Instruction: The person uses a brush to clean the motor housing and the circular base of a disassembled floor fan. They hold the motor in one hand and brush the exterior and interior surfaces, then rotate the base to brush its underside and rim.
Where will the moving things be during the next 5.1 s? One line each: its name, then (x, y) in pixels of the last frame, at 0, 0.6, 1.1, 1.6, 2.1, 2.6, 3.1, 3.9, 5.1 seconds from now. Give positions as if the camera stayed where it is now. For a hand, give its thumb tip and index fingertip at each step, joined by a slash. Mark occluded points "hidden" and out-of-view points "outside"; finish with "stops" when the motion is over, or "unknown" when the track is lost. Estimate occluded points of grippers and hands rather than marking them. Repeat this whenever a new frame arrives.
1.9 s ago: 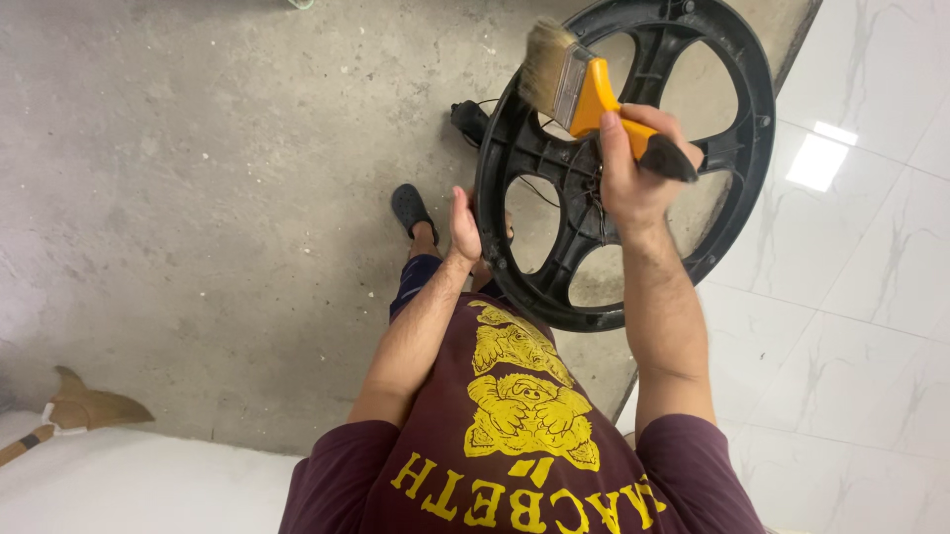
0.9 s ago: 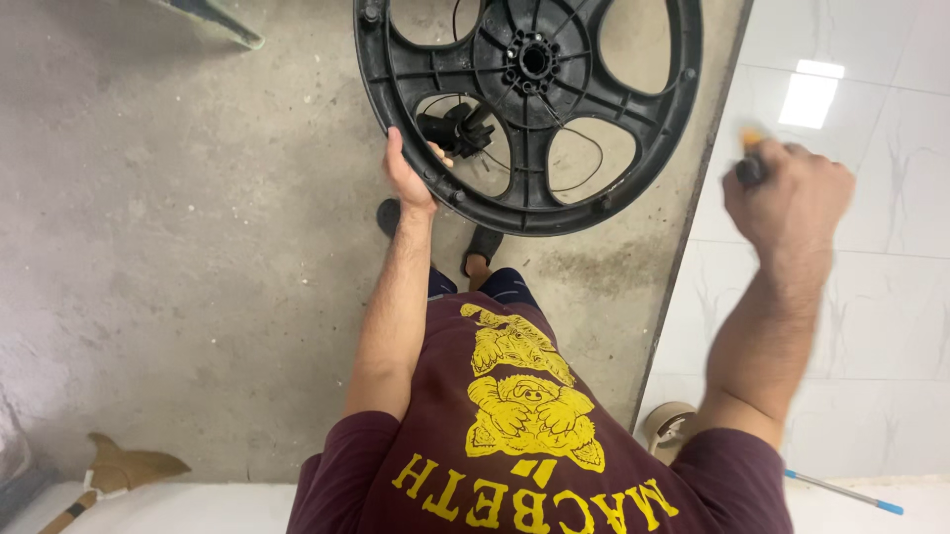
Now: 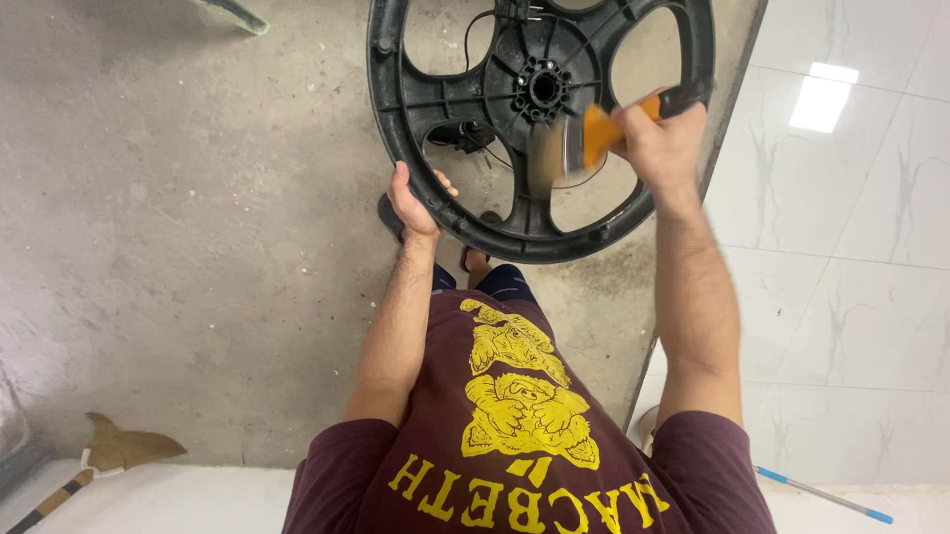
black floor fan stand with round base: (543, 88) (542, 83) (541, 76) (546, 74) (536, 67) (539, 89) (539, 103) (537, 104) (529, 117)
paintbrush with yellow and black handle: (603, 133) (596, 178) (593, 107) (511, 209) (575, 231) (738, 183) (767, 169) (818, 119) (821, 169)
left hand: (396, 165)/(432, 171) (401, 160)/(434, 165) (399, 159)/(436, 166) (407, 152)/(444, 159) (398, 149)/(438, 155) (389, 178)/(431, 183) (383, 186)/(424, 192) (380, 184)/(420, 192) (366, 186)/(409, 196)
right hand: (622, 122)/(623, 123) (602, 171)/(606, 167) (593, 133)/(598, 126) (540, 225)/(547, 216) (602, 246)/(614, 234) (770, 170)/(770, 171) (807, 166)/(792, 175) (809, 128)/(808, 130) (812, 162)/(814, 166)

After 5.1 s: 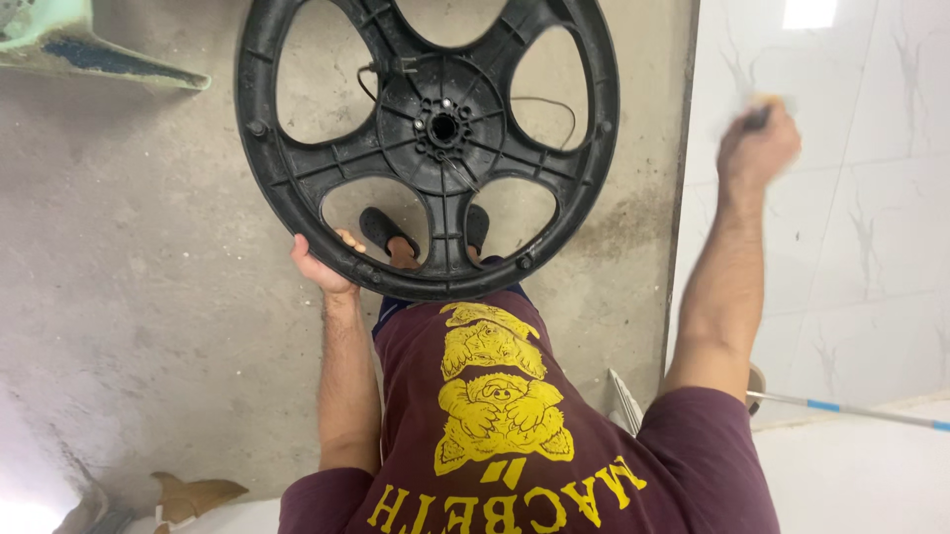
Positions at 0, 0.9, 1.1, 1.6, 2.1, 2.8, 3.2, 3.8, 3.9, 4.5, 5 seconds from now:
black floor fan stand with round base: (441, 126) (443, 136) (442, 123) (439, 125) (443, 127) (451, 131) (423, 107) (435, 113) (438, 118) (443, 137) (438, 131)
paintbrush with yellow and black handle: (762, 113) (625, 12) (650, 118) (710, 70) (736, 97) (795, 102) (753, 170) (456, 155) (474, 106) (511, 121) (513, 156)
left hand: (293, 240)/(340, 236) (292, 246)/(341, 245) (300, 238)/(346, 235) (289, 235)/(338, 233) (294, 235)/(341, 234) (295, 231)/(343, 233) (284, 226)/(324, 223) (298, 235)/(347, 231) (304, 236)/(349, 232) (321, 238)/(352, 233) (321, 235)/(348, 228)
right hand: (751, 106)/(753, 111) (636, 32)/(646, 20) (665, 107)/(673, 112) (736, 77)/(749, 72) (732, 90)/(739, 106) (807, 122)/(809, 123) (791, 170)/(794, 172) (488, 148)/(493, 129) (486, 119)/(490, 110) (518, 113)/(519, 111) (532, 151)/(528, 138)

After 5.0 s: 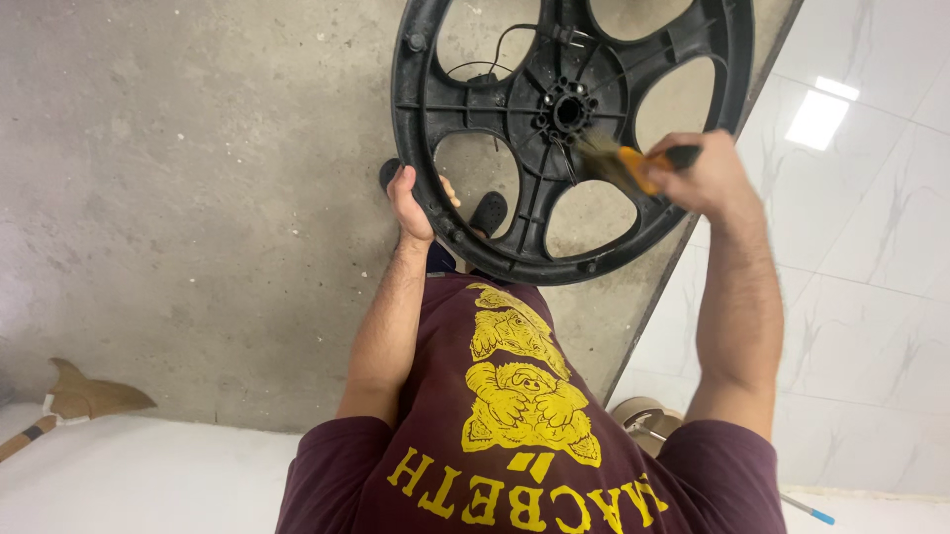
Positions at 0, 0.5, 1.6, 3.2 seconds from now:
black floor fan stand with round base: (568, 111) (574, 110) (579, 126) (611, 144)
paintbrush with yellow and black handle: (635, 165) (578, 162) outside outside
left hand: (406, 168)/(431, 171) (410, 166)/(438, 172) (397, 179)/(445, 184) (453, 187)/(469, 183)
right hand: (658, 167)/(659, 153) (593, 169)/(598, 163) outside outside

